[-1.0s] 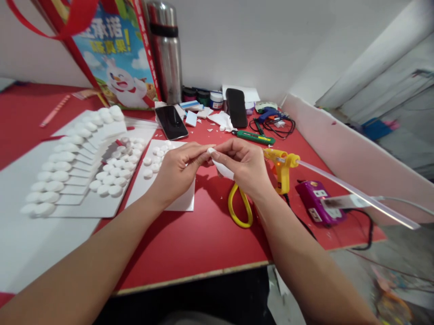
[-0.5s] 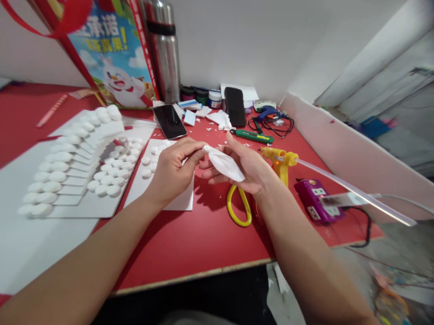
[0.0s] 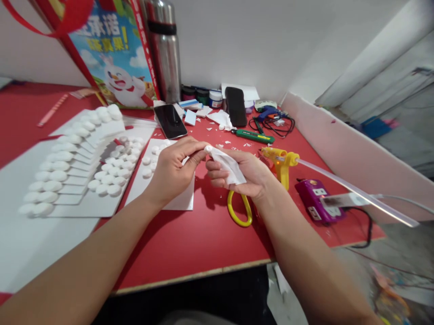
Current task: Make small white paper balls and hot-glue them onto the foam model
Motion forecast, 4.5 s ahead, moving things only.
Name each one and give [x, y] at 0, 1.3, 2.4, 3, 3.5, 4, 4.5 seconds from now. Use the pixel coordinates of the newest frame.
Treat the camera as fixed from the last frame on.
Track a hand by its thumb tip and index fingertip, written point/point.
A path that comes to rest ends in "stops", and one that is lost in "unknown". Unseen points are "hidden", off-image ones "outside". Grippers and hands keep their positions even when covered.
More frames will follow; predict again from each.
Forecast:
white paper piece: [227, 165] [212, 150] [215, 152] [210, 147] [217, 160] [206, 151] [211, 148]
left hand: [208, 153]/[216, 152] [211, 153]/[219, 151] [201, 147]/[202, 147] [198, 146]/[198, 148] [205, 152]/[209, 150] [208, 152]/[210, 156] [209, 153]/[215, 147]
right hand: [214, 147]/[213, 155] [209, 147]/[215, 153] [230, 125]/[218, 153] [214, 151]/[218, 157] [229, 127]/[216, 144] [209, 152]/[216, 168] [210, 150]/[215, 170]

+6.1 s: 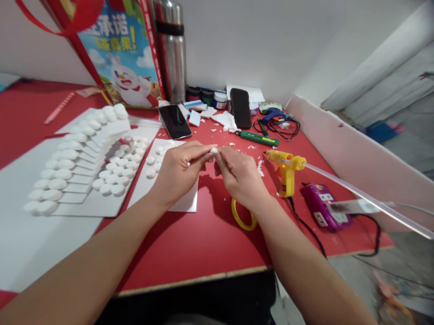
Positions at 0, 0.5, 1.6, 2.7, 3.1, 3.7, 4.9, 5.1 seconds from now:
white paper piece: [214, 151] [220, 162] [213, 146] [215, 149] [213, 151] stops
left hand: [217, 156]/[220, 157] [212, 153]/[213, 153] [214, 150]/[214, 149] [217, 153]/[222, 151] [214, 152]/[216, 161] [213, 151]/[218, 152] [217, 153]/[217, 157] [214, 152]/[216, 160]
right hand: [214, 155]/[216, 171] [221, 143]/[214, 159] [216, 151]/[213, 163] [216, 152]/[209, 160] [213, 153]/[213, 167] stops

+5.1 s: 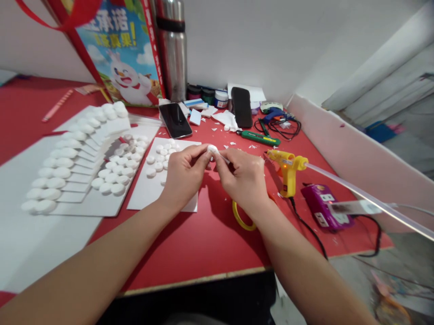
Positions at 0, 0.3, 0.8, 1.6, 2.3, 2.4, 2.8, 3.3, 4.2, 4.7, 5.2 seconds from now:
left hand: [215, 152]/[217, 160] [215, 154]/[222, 144] [219, 156]/[219, 151] [212, 153]/[217, 153] [217, 155]/[222, 149] [219, 157]/[222, 150] [217, 154]/[216, 155] [220, 157]/[221, 153] [219, 158]/[220, 157] [218, 154]/[214, 157] [219, 153]/[216, 157]
right hand: [217, 154]/[215, 167] [218, 153]/[214, 165] [214, 156]/[210, 164] [217, 159]/[213, 163] [222, 158]/[218, 167] [221, 158]/[218, 168] [219, 158]/[214, 164] [219, 160]/[215, 168] [216, 158]/[218, 165] [278, 191]/[286, 197] [277, 171]/[281, 178]

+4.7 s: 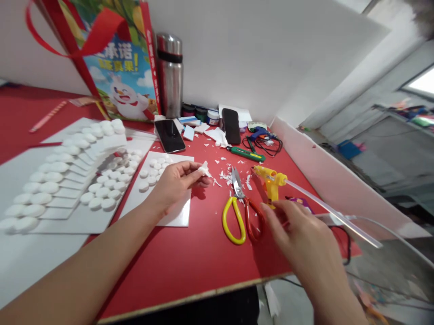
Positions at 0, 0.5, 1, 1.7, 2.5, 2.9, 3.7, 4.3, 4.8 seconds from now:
yellow hot glue gun: [271, 181] [273, 179] [249, 179] [241, 182] [242, 181] [240, 183] [256, 176] [270, 179] [271, 181]
right hand: [262, 204]/[270, 209] [261, 185]/[265, 191] [238, 185]/[239, 197] [230, 188]/[233, 201] [231, 187]/[232, 199] [230, 190]/[237, 207] [245, 181]/[245, 196] [258, 180]/[270, 197] [259, 207]/[253, 201]

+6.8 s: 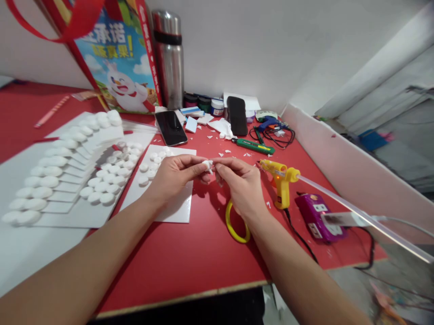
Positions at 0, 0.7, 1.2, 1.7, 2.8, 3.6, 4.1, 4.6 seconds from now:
right hand: [217, 166]/[213, 162] [217, 168]/[209, 164] [217, 169]/[206, 167] [214, 172]/[204, 168] [215, 167]/[214, 172] [230, 161]/[216, 162] [214, 162]/[220, 163] [218, 160]/[222, 165]

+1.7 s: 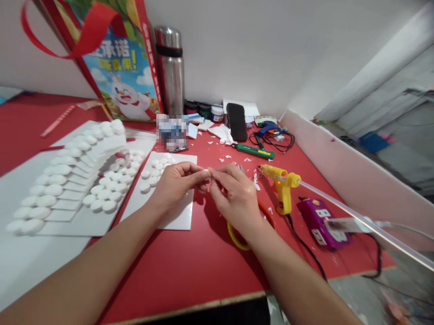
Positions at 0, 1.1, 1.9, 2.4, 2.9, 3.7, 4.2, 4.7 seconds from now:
scissors with yellow and red handles: [239, 233] [239, 233] [239, 233] [239, 233] [239, 233] [246, 201] [270, 199] [247, 212]
left hand: [211, 174]/[207, 177] [216, 178]/[211, 177] [215, 176]/[210, 173] [215, 180]/[212, 169] [215, 175]/[212, 170] [212, 177]/[210, 167] [212, 179]/[209, 170] [214, 179]/[210, 171]
right hand: [214, 178]/[205, 175] [215, 173]/[214, 178] [230, 168]/[216, 169] [214, 169]/[220, 169] [218, 167]/[223, 172] [248, 213]/[253, 203] [258, 209]/[264, 197] [223, 237]/[244, 195]

